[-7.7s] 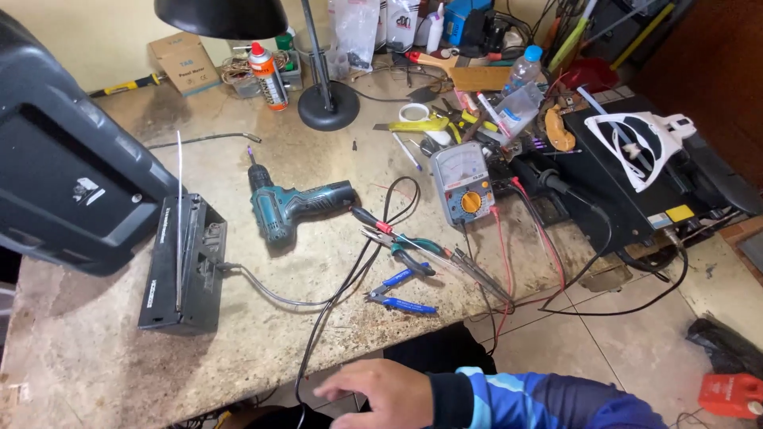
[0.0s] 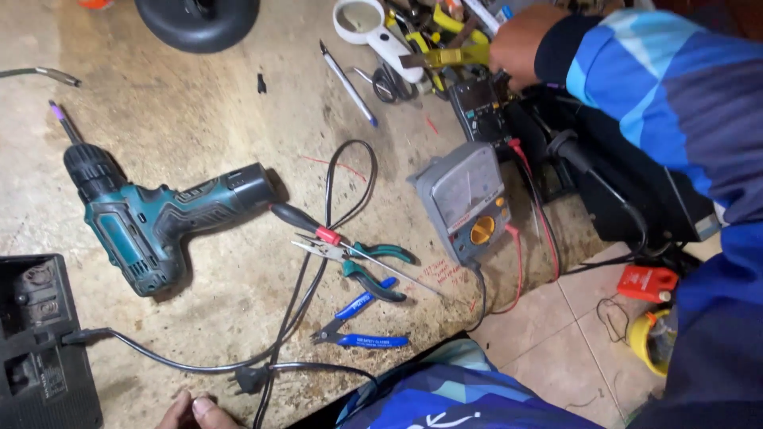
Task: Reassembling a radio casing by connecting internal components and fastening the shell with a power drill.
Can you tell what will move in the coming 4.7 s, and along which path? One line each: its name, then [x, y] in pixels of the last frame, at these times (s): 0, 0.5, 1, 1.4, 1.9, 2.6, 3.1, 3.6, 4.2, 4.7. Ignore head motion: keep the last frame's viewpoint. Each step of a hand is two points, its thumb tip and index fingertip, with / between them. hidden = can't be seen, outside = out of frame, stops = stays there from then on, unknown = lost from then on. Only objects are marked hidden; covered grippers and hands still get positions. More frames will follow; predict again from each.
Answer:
translucent hot glue stick: hidden [504, 124] outside outside outside outside [160, 428] [155, 415] [180, 421] [168, 402]
lighter with black top: hidden [550, 46] outside outside [311, 352] [258, 368] [268, 360] [270, 363] [268, 347] [266, 352]
black power cord with plug: [253, 377] [253, 377] [253, 377] [253, 377] [253, 377] [192, 386] [208, 366] [206, 355] [218, 366] [232, 354]
right hand: [512, 81]/[500, 63] [491, 101]/[474, 70] outside outside [304, 372]/[302, 345] [249, 387]/[248, 384] [257, 385]/[272, 370] [252, 395]/[257, 372] [252, 374]/[261, 360] [248, 380]/[258, 360]

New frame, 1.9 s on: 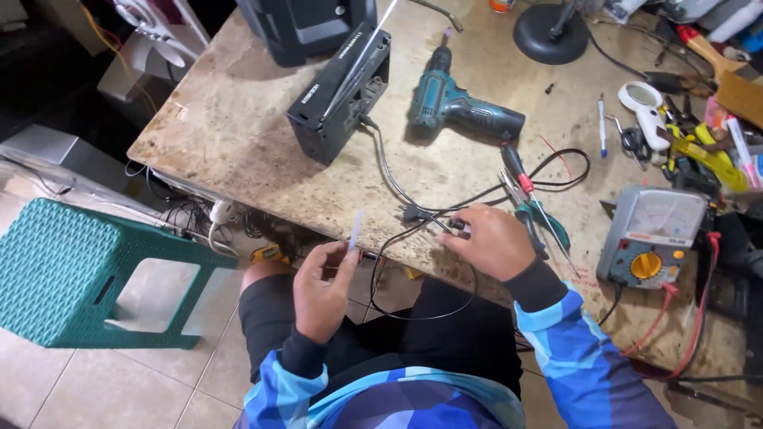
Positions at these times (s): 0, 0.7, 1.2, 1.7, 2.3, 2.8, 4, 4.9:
translucent hot glue stick: [355, 232] [353, 166] [376, 172] [376, 167] [390, 175] [392, 164] [414, 163] [427, 167]
lighter with black top: [459, 228] [440, 195] [436, 206] [439, 206] [443, 199] [445, 196] [455, 176] [453, 180]
black power cord with plug: [414, 214] [392, 178] [395, 186] [399, 181] [407, 186] [417, 189] stops
left hand: [355, 255]/[349, 247] [391, 185]/[365, 182] [395, 193]/[377, 204] [400, 184]/[377, 199] [408, 193]/[382, 207] [390, 173]/[396, 186] [413, 181]/[403, 170] [415, 178]/[408, 172]
right hand: [446, 233]/[455, 221] [423, 202]/[420, 203] [416, 214]/[425, 218] [414, 212]/[418, 210] [421, 204]/[424, 209] [423, 201]/[430, 201] [460, 150]/[439, 183] [456, 166]/[447, 188]

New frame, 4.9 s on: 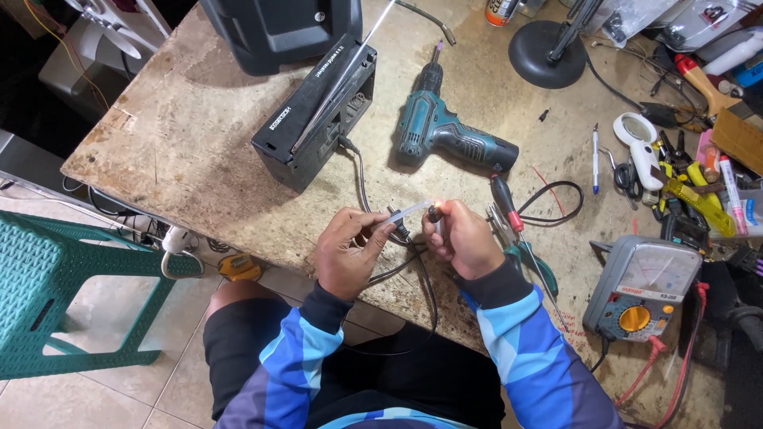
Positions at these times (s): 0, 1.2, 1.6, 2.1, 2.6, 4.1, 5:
translucent hot glue stick: [407, 212] [376, 207] [348, 203] [350, 209] [351, 214] [361, 212] [370, 209]
lighter with black top: [435, 219] [440, 214] [433, 206] [416, 223] [423, 214] [410, 226] [408, 223]
left hand: [393, 224]/[386, 216] [349, 219]/[361, 232] [333, 216]/[337, 221] [342, 220]/[338, 220] [343, 221]/[339, 224] [333, 220]/[337, 208] [347, 214]/[345, 204]
right hand: [439, 205]/[428, 227] [443, 207]/[422, 204] [439, 178]/[422, 209] [422, 196]/[404, 230] [422, 210]/[406, 205] [409, 196]/[408, 239] [409, 201]/[401, 234]

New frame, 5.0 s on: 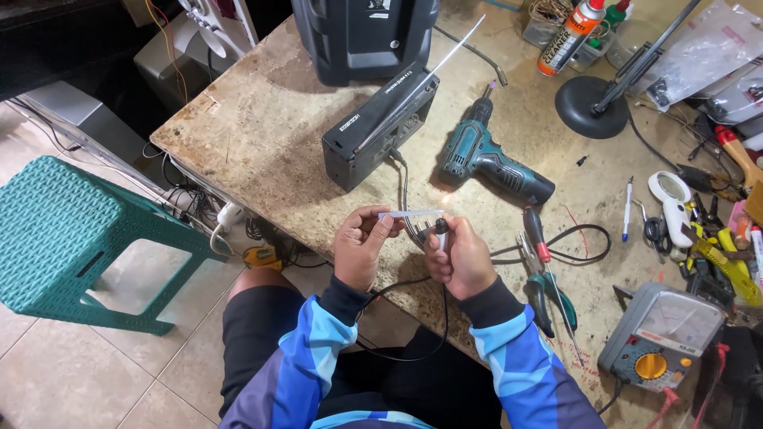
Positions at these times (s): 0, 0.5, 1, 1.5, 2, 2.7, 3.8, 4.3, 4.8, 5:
right hand: [445, 215]/[434, 244] [446, 215]/[434, 244] [446, 215]/[433, 245] [446, 215]/[433, 245] [445, 214]/[433, 245] [444, 215]/[432, 245] [429, 224]/[432, 242] [448, 216]/[436, 243] stops

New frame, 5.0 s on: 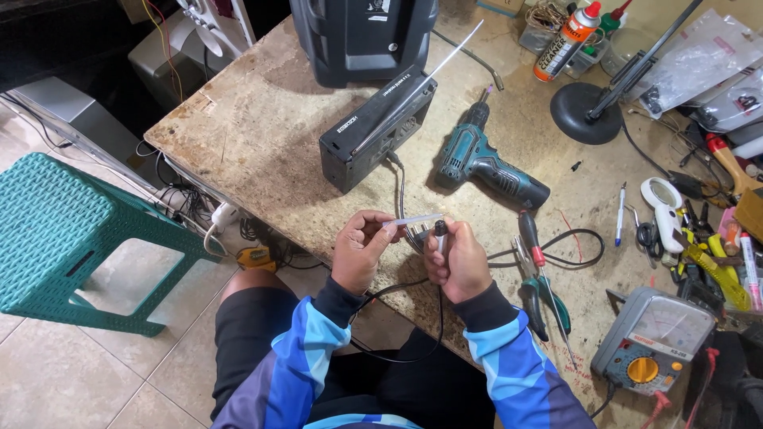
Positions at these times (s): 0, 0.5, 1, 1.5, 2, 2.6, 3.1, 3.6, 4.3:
left hand: [394, 225]/[392, 218] [394, 221]/[394, 220] [392, 217]/[394, 224] [388, 211]/[395, 222] [387, 213]/[393, 219] [389, 217]/[390, 214] [391, 218]/[391, 212] [392, 216]/[394, 216] [390, 210]/[396, 219]

